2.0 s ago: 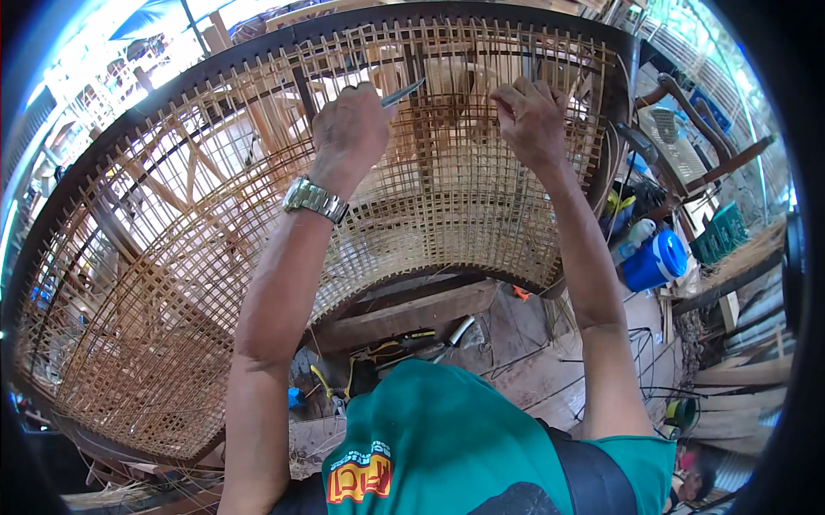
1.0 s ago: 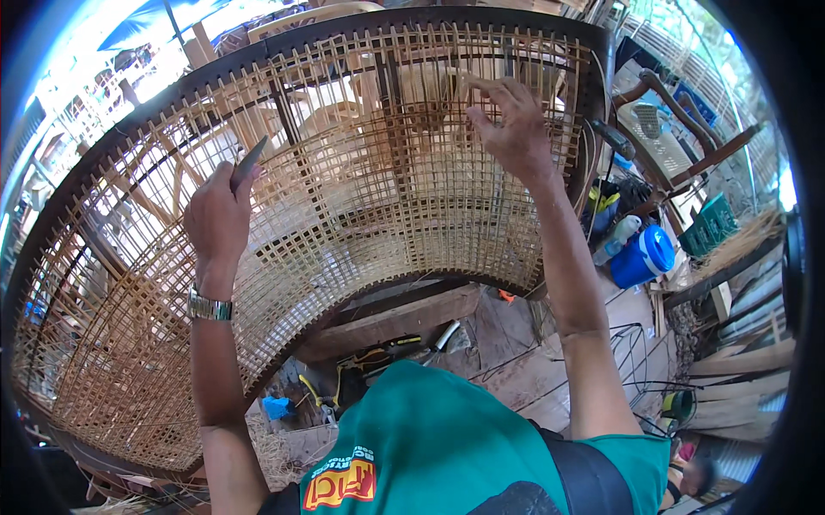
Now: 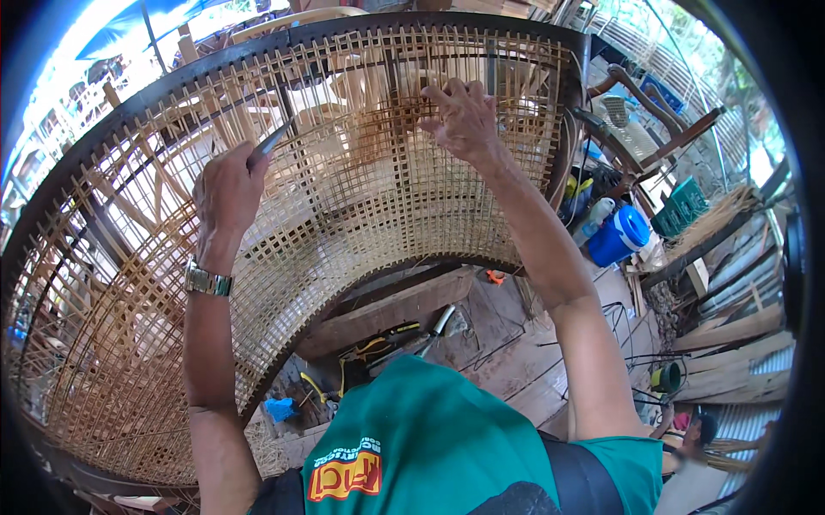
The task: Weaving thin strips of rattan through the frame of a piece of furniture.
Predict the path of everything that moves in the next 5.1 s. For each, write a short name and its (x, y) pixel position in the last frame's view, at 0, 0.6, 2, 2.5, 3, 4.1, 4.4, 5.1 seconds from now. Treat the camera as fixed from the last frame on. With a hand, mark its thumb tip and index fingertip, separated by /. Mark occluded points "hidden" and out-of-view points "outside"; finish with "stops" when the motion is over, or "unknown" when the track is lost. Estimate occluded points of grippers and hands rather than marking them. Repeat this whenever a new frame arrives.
small knife: (267, 145) (71, 257) (105, 353) (101, 367) (93, 369) (92, 373) (94, 378) (91, 383)
long thin rattan strip: (348, 111) (177, 151) (197, 193) (210, 196) (202, 197) (211, 198) (214, 200) (196, 211)
left hand: (242, 158)/(229, 170) (54, 250)/(48, 268) (83, 337)/(83, 357) (76, 358)/(73, 360) (72, 358)/(76, 372) (71, 356)/(76, 375) (74, 342)/(78, 361) (68, 359)/(74, 374)
right hand: (399, 127)/(401, 96) (385, 124)/(399, 90) (372, 115)/(363, 99) (367, 200)/(370, 155) (400, 128)/(418, 92) (456, 136)/(486, 110) (455, 138)/(477, 109) (438, 132)/(465, 105)

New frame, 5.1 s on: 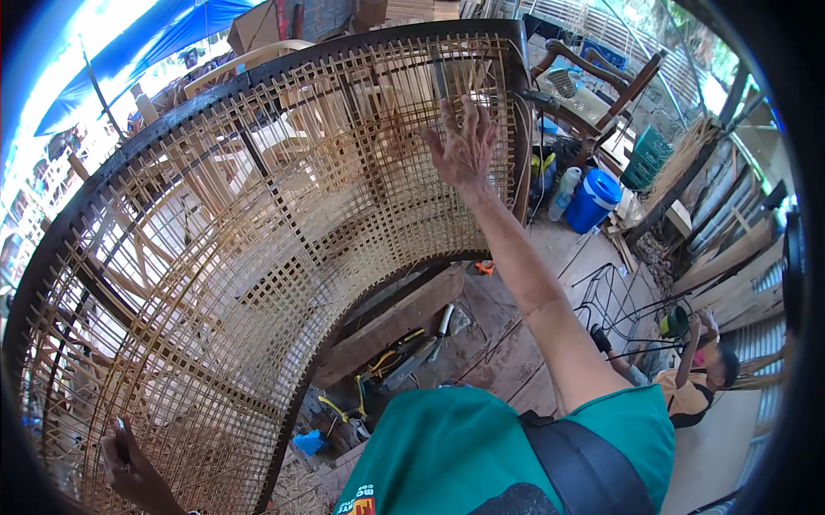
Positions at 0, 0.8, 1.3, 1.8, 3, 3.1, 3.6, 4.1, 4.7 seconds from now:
small knife: (121, 440) (121, 442) (123, 445) (123, 448) (45, 396) (43, 397) (62, 406) (56, 410) (110, 493)
long thin rattan strip: (193, 251) (197, 240) (196, 239) (197, 243) (125, 260) (125, 258) (125, 280) (110, 293) (128, 409)
left hand: (93, 420)/(101, 435) (91, 392)/(97, 404) (91, 381)/(96, 392) (91, 385)/(97, 395) (32, 388)/(30, 377) (29, 385)/(25, 374) (48, 401)/(44, 390) (43, 403)/(39, 393) (94, 479)/(93, 477)
right hand: (405, 133)/(424, 104) (418, 127)/(422, 102) (444, 130)/(469, 102) (440, 127)/(463, 99) (341, 147)/(343, 116) (329, 154)/(328, 124) (313, 162)/(313, 132) (311, 161)/(322, 127) (412, 323)/(412, 315)

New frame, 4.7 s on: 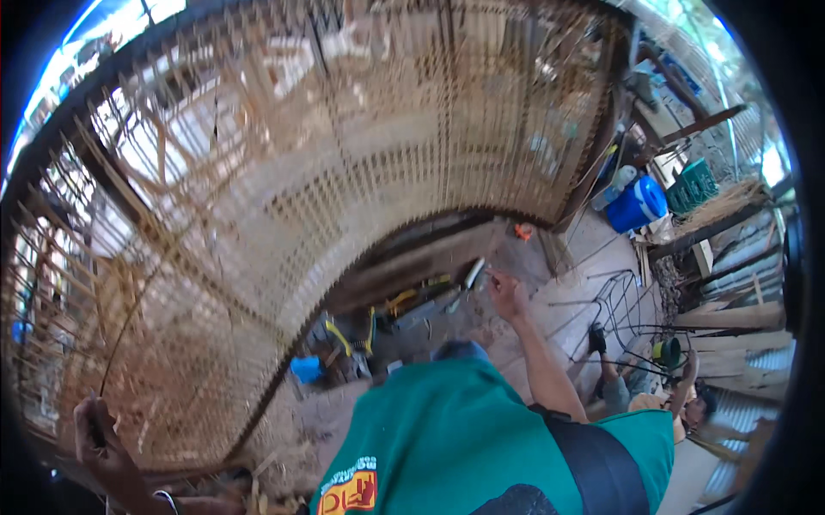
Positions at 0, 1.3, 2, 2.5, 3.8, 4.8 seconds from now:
small knife: (94, 426) (474, 467) (446, 454) (424, 444) (371, 374) hidden
long thin rattan strip: (126, 322) (502, 441) (415, 461) (435, 438) (418, 339) (398, 327)
left hand: (78, 410)/(76, 407) (474, 477)/(467, 476) outside (416, 453)/(410, 447) (374, 390)/(364, 394) (338, 391)/(332, 389)
right hand: (462, 275)/(463, 266) (513, 439)/(512, 438) (479, 391)/(480, 385) (425, 442)/(416, 429) (444, 323)/(446, 320) (431, 341)/(433, 340)

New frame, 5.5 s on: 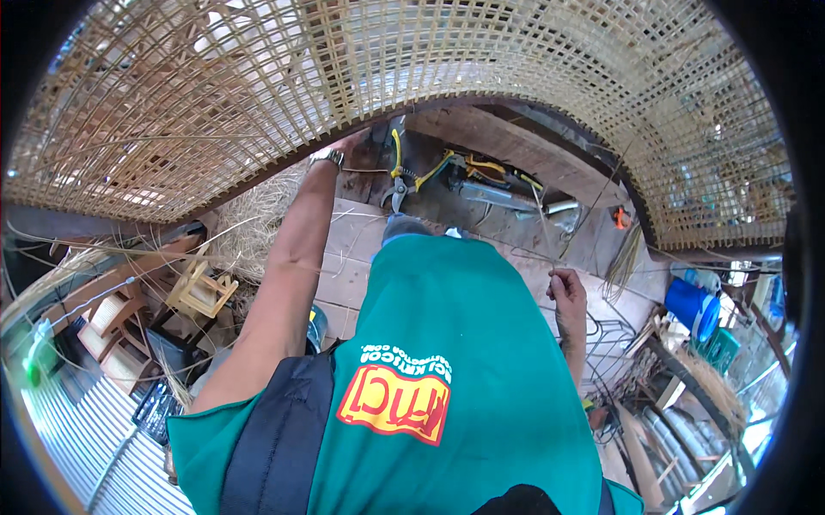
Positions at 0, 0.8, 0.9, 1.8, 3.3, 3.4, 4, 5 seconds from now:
small knife: hidden (386, 128) (395, 130) (596, 184) (598, 157) (604, 183) (598, 175) (674, 166)
long thin rattan strip: (543, 225) (544, 218) (532, 221) (601, 261) (605, 212) (602, 230) (608, 237) (678, 214)
yellow-handled cutters: (406, 179) (390, 156) (399, 158) (468, 172) stops
left hand: (342, 129)/(331, 120) (353, 129)/(354, 113) (356, 139)/(361, 127) (602, 212)/(605, 185) (606, 147)/(606, 150) (609, 189)/(606, 189) (600, 177)/(594, 181) (676, 187)/(670, 162)
right hand: (532, 280)/(529, 278) (535, 263)/(532, 259) (530, 267)/(528, 262) (609, 227)/(598, 203) (586, 247)/(579, 246) (586, 245)/(581, 240) (550, 379)/(552, 389) (662, 213)/(654, 205)

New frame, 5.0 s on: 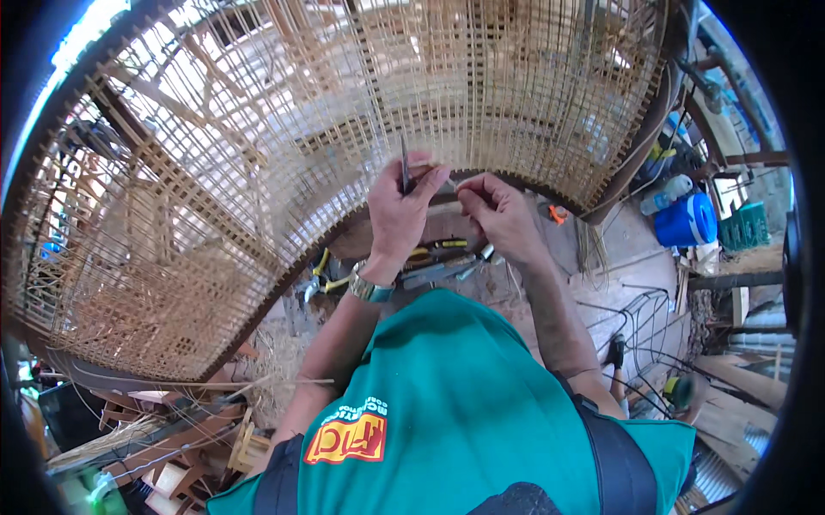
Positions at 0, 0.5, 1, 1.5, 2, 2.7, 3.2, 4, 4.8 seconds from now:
small knife: (405, 165) (394, 153) (313, 59) (391, 55) (369, 67) (498, 181) (300, 280) hidden hidden
long thin rattan strip: (452, 184) (481, 263) (460, 2) (454, 26) (441, 138) (515, 262) (363, 133) (220, 337) (258, 461)
left hand: (416, 176)/(403, 164) (355, 144)/(362, 132) (299, 62)/(286, 72) (391, 60)/(364, 81) (379, 56)/(381, 65) (482, 192)/(482, 176) (282, 258)/(288, 267) (203, 439)/(208, 434) (222, 488)/(224, 486)
right hand: (438, 199)/(434, 199) (384, 172)/(379, 161) (549, 11)/(544, 8) (480, 22)/(475, 23) (497, 252)/(493, 246) (467, 286)/(470, 278) (497, 159)/(491, 138) (235, 259)/(233, 254) (330, 463)/(316, 463)

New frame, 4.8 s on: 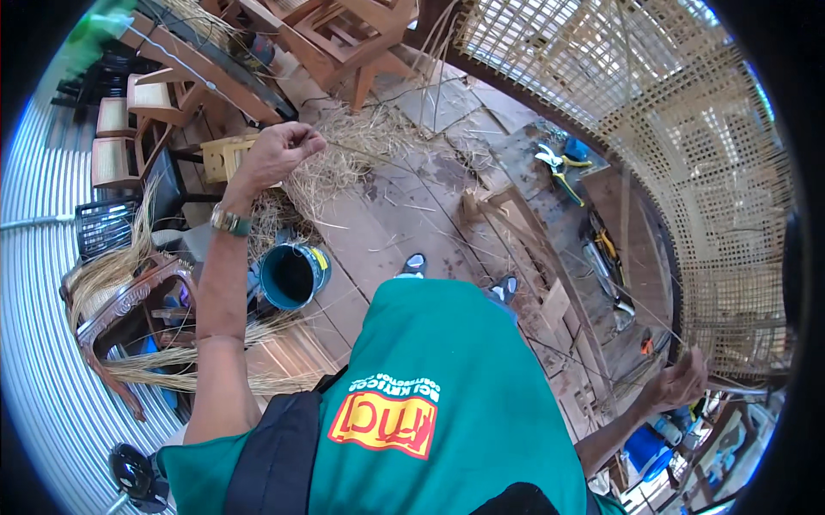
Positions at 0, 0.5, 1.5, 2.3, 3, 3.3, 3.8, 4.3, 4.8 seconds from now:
small knife: hidden (578, 350) (551, 432) (583, 347) (682, 334) (715, 295) (730, 322) (707, 335) (777, 243)
long thin rattan strip: (509, 216) (556, 299) (592, 420) (551, 426) (668, 355) (704, 322) (729, 321) (676, 384) (781, 284)
left hand: (299, 147)/(293, 148) (557, 352)/(553, 340) (541, 424)/(542, 409) (570, 342)/(568, 323) (670, 342)/(670, 330) (713, 308)/(712, 299) (730, 305)/(739, 305) (708, 327)/(699, 312) (779, 231)/(771, 227)
right hand: (575, 325)/(574, 310) (566, 353)/(576, 331) (523, 447)/(559, 414) (517, 449)/(545, 433) (658, 355)/(657, 345) (695, 325)/(692, 318) (726, 315)/(720, 314) (636, 413)/(636, 415) (773, 311)/(770, 309)

